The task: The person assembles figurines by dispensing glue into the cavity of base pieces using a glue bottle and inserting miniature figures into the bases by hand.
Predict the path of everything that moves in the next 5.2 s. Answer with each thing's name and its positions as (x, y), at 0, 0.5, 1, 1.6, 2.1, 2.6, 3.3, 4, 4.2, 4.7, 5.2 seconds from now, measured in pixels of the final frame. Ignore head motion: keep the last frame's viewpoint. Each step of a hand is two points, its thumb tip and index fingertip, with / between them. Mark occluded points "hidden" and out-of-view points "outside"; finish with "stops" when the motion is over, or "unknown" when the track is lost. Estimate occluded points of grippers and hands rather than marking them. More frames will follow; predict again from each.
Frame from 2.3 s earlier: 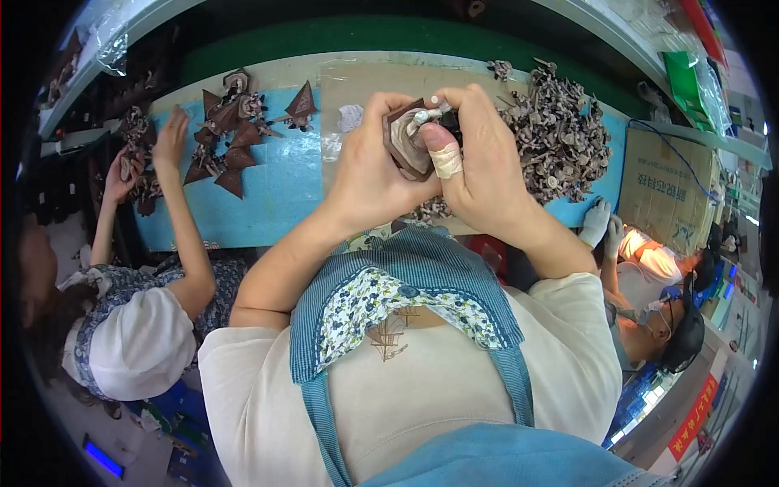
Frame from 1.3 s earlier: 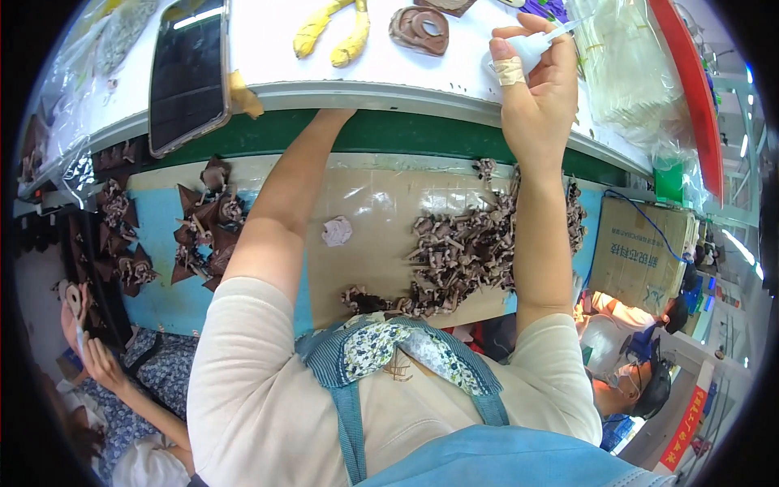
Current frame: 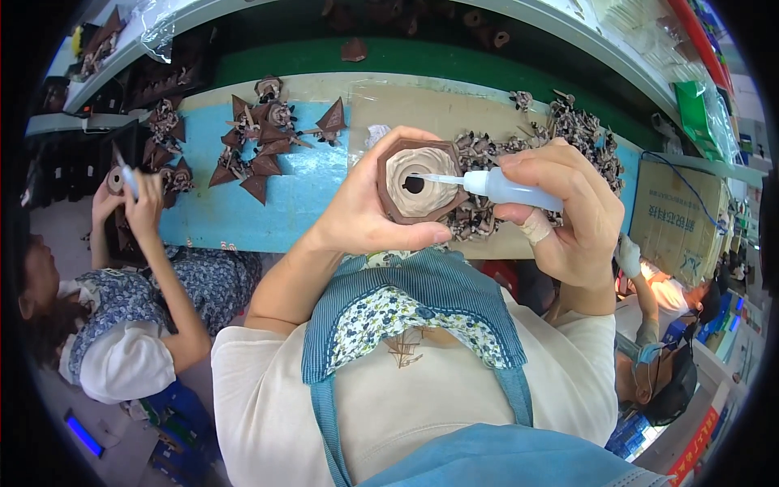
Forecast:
small plastic glue bottle: (505, 187) (499, 172) hidden hidden hidden hidden hidden hidden hidden hidden hidden
brown faceted figurine base: (419, 181) (413, 175) (370, 135) (352, 126) (397, 144) (386, 105) (450, 175) (442, 185) (428, 170) (296, 150) (290, 153)
miniature figure: hidden hidden hidden hidden (424, 188) (495, 117) (485, 194) (475, 193) (454, 156) (307, 150) (299, 161)
brown faceted figurine base: hidden hidden hidden hidden hidden hidden (291, 64) (291, 64) (291, 64) (291, 64) (332, 51)
left hand: (450, 243)/(443, 143) (444, 228)/(435, 141) (390, 176)/(371, 98) (393, 142)/(334, 94) (440, 156)/(372, 130) (429, 143)/(341, 86) (478, 222)/(465, 141) (469, 227)/(465, 153) (457, 211)/(450, 142) (317, 130)/(309, 104) (318, 51)/(323, 51)
right hand: (500, 206)/(514, 171) (492, 193)/(503, 158) outside (423, 204)/(419, 184) (407, 198)/(416, 181) (502, 127)/(495, 106) (488, 215)/(490, 189) (478, 224)/(475, 193) (457, 173)/(452, 139) (437, 109)/(441, 87) outside

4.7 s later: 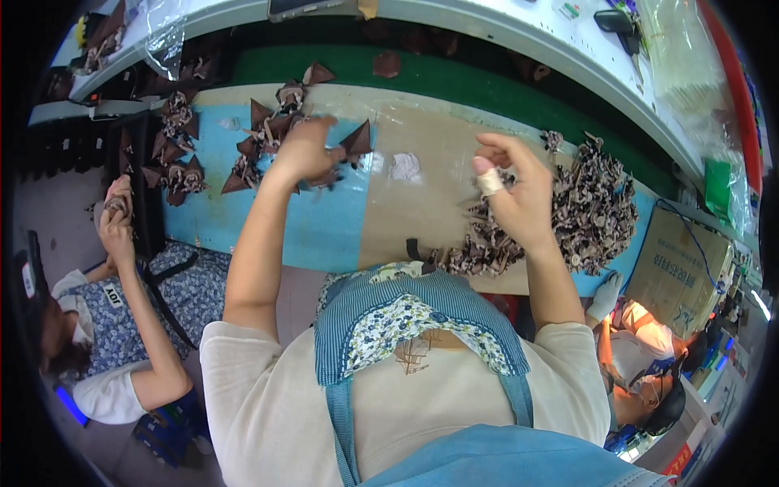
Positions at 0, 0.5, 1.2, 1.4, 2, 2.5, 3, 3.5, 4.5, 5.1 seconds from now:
small plastic glue bottle: hidden hidden (558, 261) (547, 292) (534, 302) (607, 123) hidden hidden hidden hidden
brown faceted figurine base: (314, 168) (309, 177) (296, 198) (296, 198) (296, 198) (296, 198) hidden hidden hidden hidden
brown faceted figurine base: (318, 74) (364, 70) (466, 269) (478, 297) (466, 311) (430, 226) (389, 187) (479, 241) (497, 258) (509, 249)
left hand: (339, 151)/(333, 121) (348, 65)/(353, 65) (472, 302)/(470, 204) (479, 319)/(482, 225) (474, 321)/(474, 231) (446, 253)/(425, 181) (405, 201)/(353, 136) (473, 230)/(422, 195) (490, 269)/(476, 184) (506, 251)/(475, 169)
right hand: (475, 164)/(483, 140) (584, 33)/(608, 19) (548, 278)/(568, 243) (545, 304)/(560, 283) (530, 316)/(544, 296) (603, 131)/(609, 96) (558, 82)/(582, 62) (430, 270)/(425, 250) (570, 235)/(544, 189) (580, 235)/(550, 187)

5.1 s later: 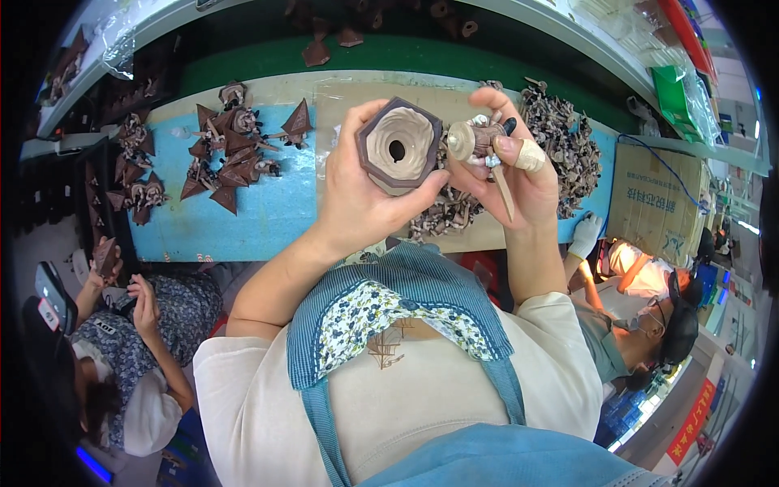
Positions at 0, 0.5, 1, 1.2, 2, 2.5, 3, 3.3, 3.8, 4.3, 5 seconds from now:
small plastic glue bottle: hidden hidden hidden hidden hidden hidden hidden hidden outside (461, 116) (468, 214)
brown faceted figurine base: (399, 146) (353, 130) (400, 150) (409, 151) (423, 183) (392, 169) (229, 138) (182, 133) stops
miniature figure: (481, 141) (444, 147) (472, 147) (444, 168) (450, 198) (416, 152) hidden hidden hidden hidden hidden
brown faceted figurine base: (316, 54) (316, 54) (316, 54) (316, 54) (316, 54) (316, 54) (316, 54) (314, 43) (333, 60) (386, 163) (372, 218)
left hand: (441, 181)/(391, 108) (419, 156)/(377, 105) (442, 178)/(400, 115) (446, 176)/(406, 113) (451, 191)/(425, 143) (426, 211)/(414, 148) (268, 113)/(268, 109) (331, 57)/(306, 40) (332, 77)/(330, 51) (390, 177)/(384, 129) (415, 257)/(395, 152)
right hand: (507, 144)/(468, 108) (442, 178)/(437, 115) (454, 161)/(471, 124) (441, 175)/(445, 132) (443, 212)/(452, 179) (438, 169)/(422, 127) (434, 73)/(439, 53) (470, 13)/outside outside (476, 120)/(447, 85) (471, 232)/(473, 200)

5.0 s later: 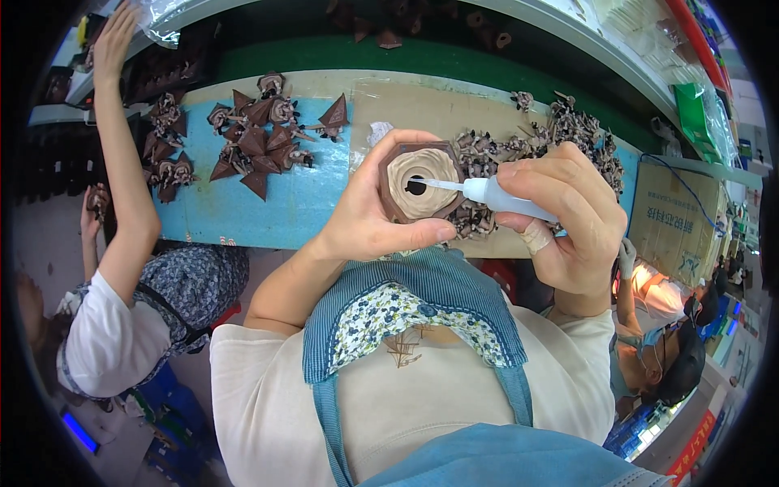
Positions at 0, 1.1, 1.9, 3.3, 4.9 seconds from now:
brown faceted figurine base: (421, 183) (364, 87) (406, 118) (453, 164) (430, 121)
miniature figure: hidden hidden (461, 139) (469, 188) (456, 116)
left hand: (449, 240)/(436, 141) (382, 138)/(351, 73) (445, 135)/(358, 120) (472, 188)/(458, 130) (458, 157)/(427, 99)
right hand: (506, 216)/(511, 180) outside (458, 148)/(465, 134) (472, 207)/(479, 185) (451, 127)/(453, 103)

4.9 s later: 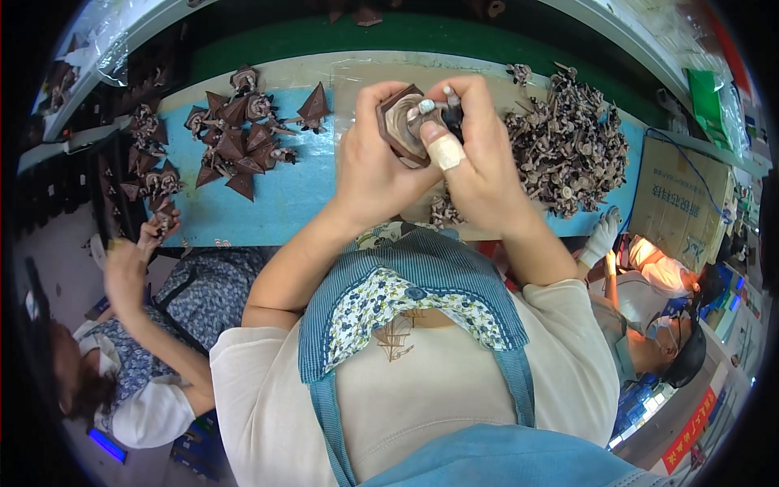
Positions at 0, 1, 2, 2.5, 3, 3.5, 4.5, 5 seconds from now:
small plastic glue bottle: hidden outside (515, 128) (492, 199) (491, 178) outside hidden hidden
brown faceted figurine base: hidden hidden (381, 139) (395, 185) (377, 153) (361, 127) (356, 135) (323, 140)
miniature figure: hidden hidden hidden hidden hidden hidden (460, 122) (484, 68)
left hand: (445, 154)/(404, 91) (374, 35)/(374, 17) (396, 189)/(396, 103) (427, 247)/(417, 138) unknown
right hand: (433, 125)/(434, 96) outside (500, 152)/(509, 102) (481, 220)/(498, 181) (483, 200)/(495, 159) (521, 4)/outside (456, 130)/(465, 110) (482, 69)/(490, 54)

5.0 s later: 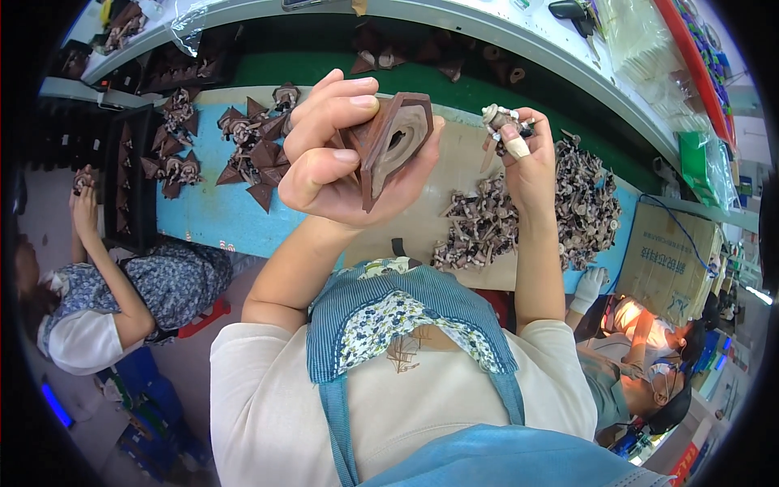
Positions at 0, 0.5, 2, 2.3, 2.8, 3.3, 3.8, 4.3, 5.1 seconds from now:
brown faceted figurine base: (394, 146) (386, 116) (392, 156) (394, 178) (401, 171) (399, 178) (451, 193) stops
miniature figure: (504, 125) (502, 139) (476, 180) (472, 179) (477, 191) (475, 179) (497, 199) (474, 218) (480, 182)
left hand: (442, 129)/(349, 151) (441, 143)/(350, 93) (455, 186)/(436, 154) (452, 189)/(439, 159) (458, 205)/(437, 165) (449, 211)/(435, 158) (476, 241)/(465, 162) (479, 229)/(464, 165) (473, 241)/(468, 178)
right hand: (503, 126)/(510, 115) (520, 140)/(497, 113) (467, 195)/(480, 164) (464, 189)/(467, 164) (459, 200)/(484, 180) (481, 186)/(475, 165) (489, 214)/(495, 180) (474, 229)/(471, 202) (485, 203)/(472, 166)

